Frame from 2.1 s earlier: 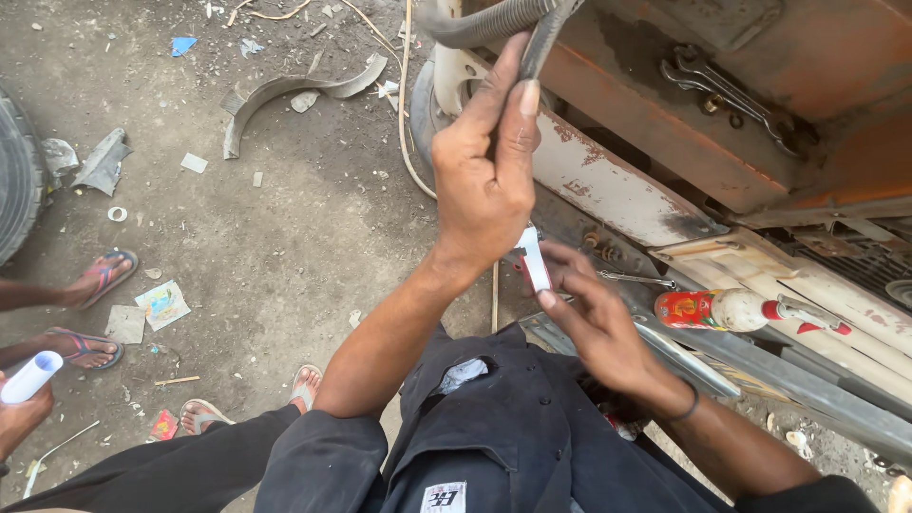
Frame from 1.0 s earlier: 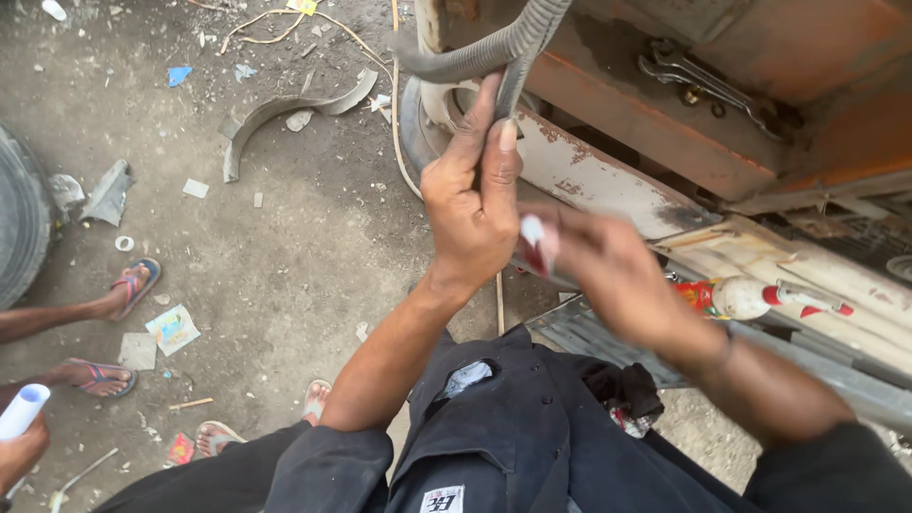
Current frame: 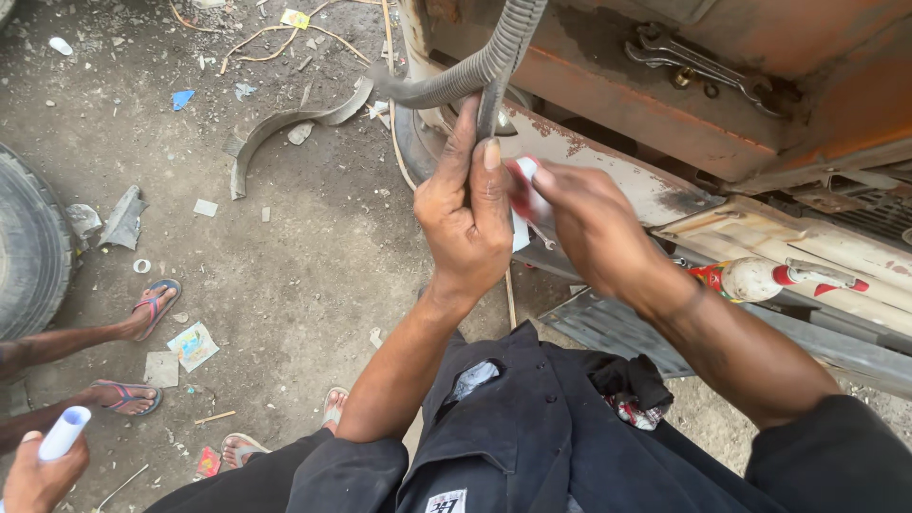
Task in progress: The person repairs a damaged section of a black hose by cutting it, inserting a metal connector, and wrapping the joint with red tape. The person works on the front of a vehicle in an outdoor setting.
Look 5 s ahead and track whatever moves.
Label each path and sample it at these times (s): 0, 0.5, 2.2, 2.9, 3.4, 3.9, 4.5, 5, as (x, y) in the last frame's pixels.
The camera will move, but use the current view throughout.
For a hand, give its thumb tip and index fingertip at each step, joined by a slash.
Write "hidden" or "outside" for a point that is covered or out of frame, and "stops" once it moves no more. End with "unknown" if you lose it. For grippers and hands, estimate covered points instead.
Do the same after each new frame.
black hose with grey corrugated sleeve: (492, 103) (485, 88) hidden (561, 15) (530, 60) (639, 147) (444, 95) (495, 70)
red spool of white thread tape: (526, 188) (518, 224) hidden hidden hidden hidden (498, 230) hidden
right hand: (548, 182)/(510, 190) (533, 258)/(516, 239) (469, 119)/(463, 91) (530, 68)/(537, 38) (546, 198)/(541, 184) (517, 216)/(511, 205) (511, 258)/(497, 239) (537, 238)/(524, 218)

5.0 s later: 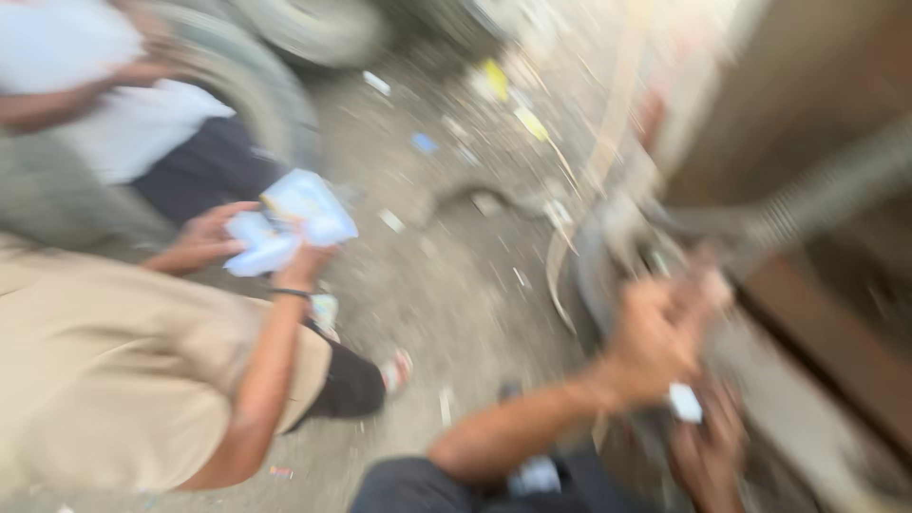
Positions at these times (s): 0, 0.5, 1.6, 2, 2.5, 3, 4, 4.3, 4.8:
black hose with grey corrugated sleeve: (755, 249) (777, 263) (761, 241) (767, 242) (760, 251) (737, 245) (730, 252) (742, 267) (730, 271)
red spool of white thread tape: hidden hidden (658, 401) (692, 403) hidden hidden (680, 420) (697, 376) (684, 395)
left hand: (722, 294)/(730, 275) (745, 304)/(748, 270) (730, 276)/(730, 231) (737, 278)/(740, 232) (734, 283)/(738, 242) (714, 281)/(716, 241) (712, 283)/(715, 239) (720, 300)/(726, 256) (708, 302)/(714, 257)
right hand: (683, 399)/(680, 374) (636, 406)/(640, 377) (660, 415)/(650, 406) (696, 382)/(680, 393) (709, 367)/(665, 354) (668, 373)/(659, 358) (688, 438)/(669, 431) (715, 362)/(675, 349) (660, 400)/(644, 372)

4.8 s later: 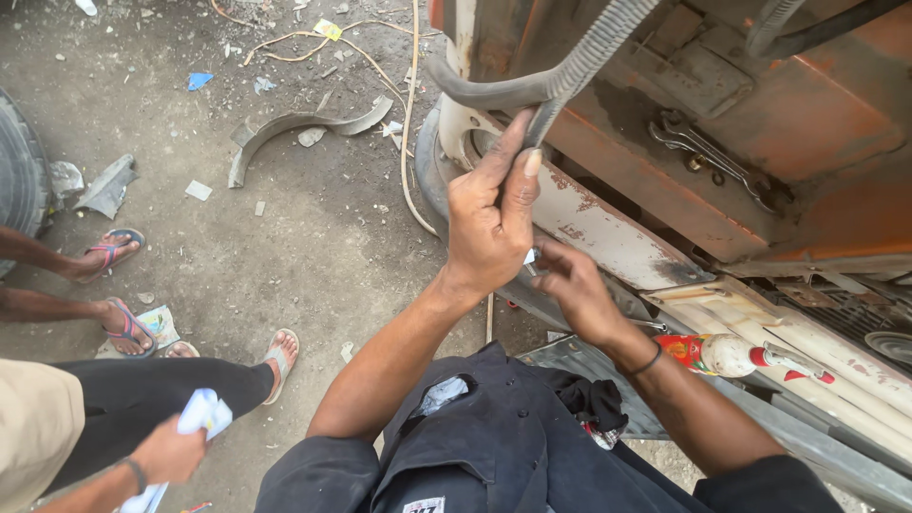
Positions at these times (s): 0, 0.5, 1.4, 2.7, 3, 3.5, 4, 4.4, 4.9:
black hose with grey corrugated sleeve: (544, 120) (533, 120) (536, 114) (545, 153) (552, 155) (543, 157) (531, 142) (544, 100) (522, 107)
red spool of white thread tape: (544, 261) (539, 283) (539, 290) (618, 241) (639, 252) (634, 266) (664, 203) (626, 100) (673, 186)
left hand: (533, 161)/(527, 110) (529, 157)/(521, 106) (528, 152)/(522, 102) (626, 280)/(611, 231) (636, 285)/(613, 257) (626, 282)/(603, 254) (607, 252)/(597, 224) (591, 198)/(598, 212) (567, 198)/(580, 170)
right hand: (530, 272)/(513, 251) (549, 300)/(537, 303) (540, 306)/(530, 299) (609, 277)/(608, 256) (625, 291)/(634, 276) (613, 294)/(615, 284) (649, 221)/(657, 200) (607, 112)/(614, 91) (581, 247)/(587, 199)

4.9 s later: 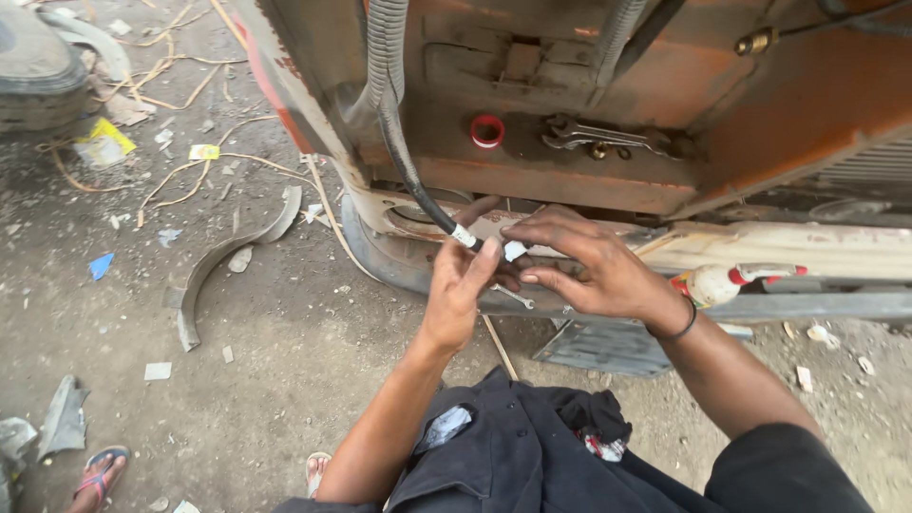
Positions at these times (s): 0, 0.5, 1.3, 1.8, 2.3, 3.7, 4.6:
black hose with grey corrugated sleeve: (410, 177) (455, 206) (547, 215) (599, 180) (465, 186) (486, 190) (519, 207)
brass hose connector: (598, 150) (598, 150) hidden hidden (572, 262) (583, 295) (594, 331)
left hand: (495, 244)/(494, 204) (503, 303)/(507, 278) (588, 306)/(581, 297) (605, 276)/(595, 251) (521, 263)/(502, 239) (497, 266)/(511, 267) (517, 293)/(542, 307)
right hand: (530, 280)/(514, 235) (524, 325)/(529, 301) (677, 213)/(703, 226) (711, 223)/(714, 214) (588, 266)/(577, 245) (576, 315)/(569, 273) (588, 347)/(576, 316)

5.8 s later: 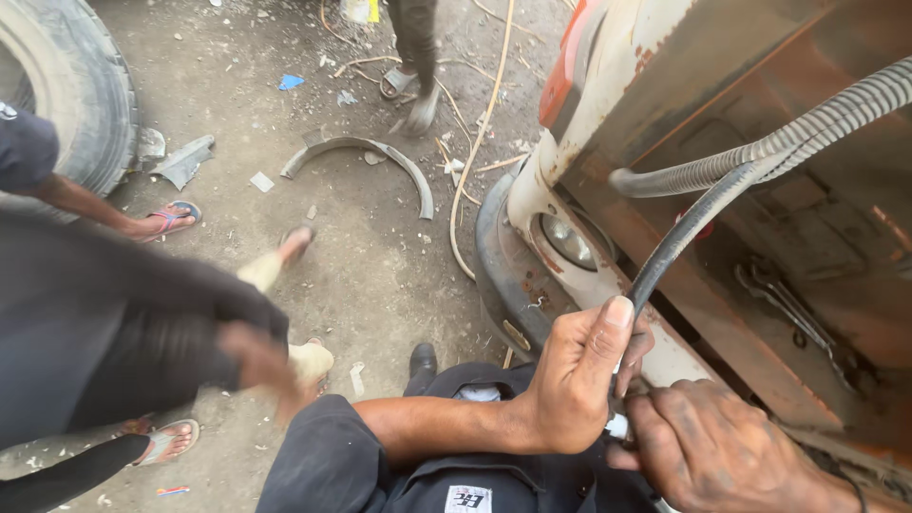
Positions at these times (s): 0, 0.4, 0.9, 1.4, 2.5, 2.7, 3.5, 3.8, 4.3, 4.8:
black hose with grey corrugated sleeve: (673, 242) (672, 234) (680, 245) (721, 281) (696, 268) (700, 296) (671, 250) (669, 253) (663, 249) (662, 246)
brass hose connector: hidden hidden hidden hidden hidden hidden hidden hidden (608, 404) (692, 403)
left hand: (616, 311)/(633, 366) (620, 288)/(639, 334) (652, 307)/(674, 350) (659, 345)/(675, 372) (653, 329)/(661, 370) (655, 357)/(658, 383) (632, 310)/(640, 355) (632, 319)/(632, 361) (621, 307)/(628, 347) (652, 332)/(658, 342)
right hand: (620, 455)/(646, 400) (609, 410)/(638, 373) (664, 361)/(675, 364) (615, 462)/(598, 428) (593, 424)/(596, 399) (577, 456)/(564, 441) (602, 409)/(617, 388) (588, 414)/(594, 401) (593, 427)/(599, 384) (702, 261)/(725, 242)

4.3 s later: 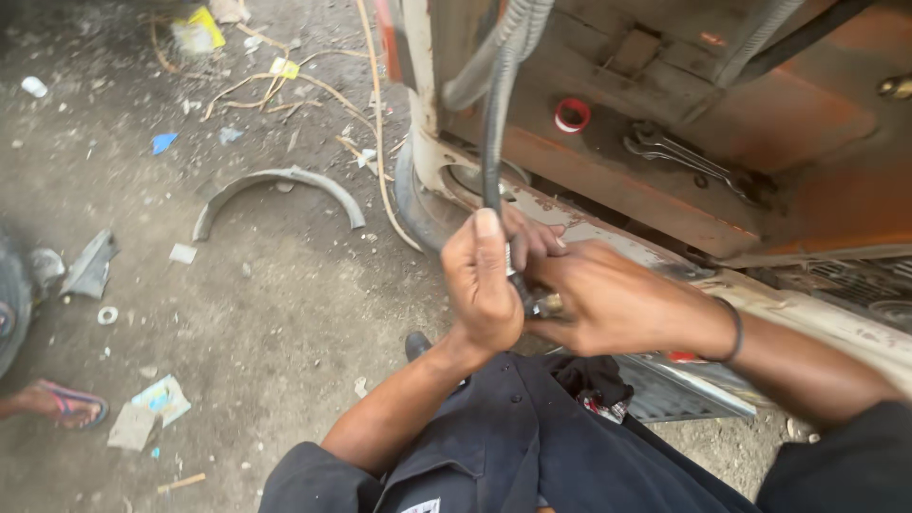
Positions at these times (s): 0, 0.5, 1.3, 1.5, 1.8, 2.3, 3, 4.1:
black hose with grey corrugated sleeve: (493, 143) (485, 141) (476, 155) (475, 154) (478, 160) (462, 172) (484, 171) (484, 159)
red spool of white thread tape: (571, 115) (571, 115) (566, 183) (563, 209) (575, 221) (573, 218) (558, 211) (595, 215)
brass hose connector: (543, 305) (589, 274) (602, 286) (591, 289) (592, 297) (573, 294) (585, 290) (590, 267)
left hand: (477, 222)/(515, 252) (514, 230)/(537, 233) (589, 222)/(589, 204) (579, 212)/(584, 217) (583, 218)/(587, 232) (573, 232)/(569, 199) (566, 238)/(563, 229) (559, 269)/(547, 220)
right hand: (537, 333)/(530, 290) (583, 122)/(594, 92) (618, 211)/(595, 203) (611, 244)/(596, 206) (605, 276)/(610, 193) (587, 256)/(592, 188) (579, 242)/(579, 232) (620, 238)/(632, 208)

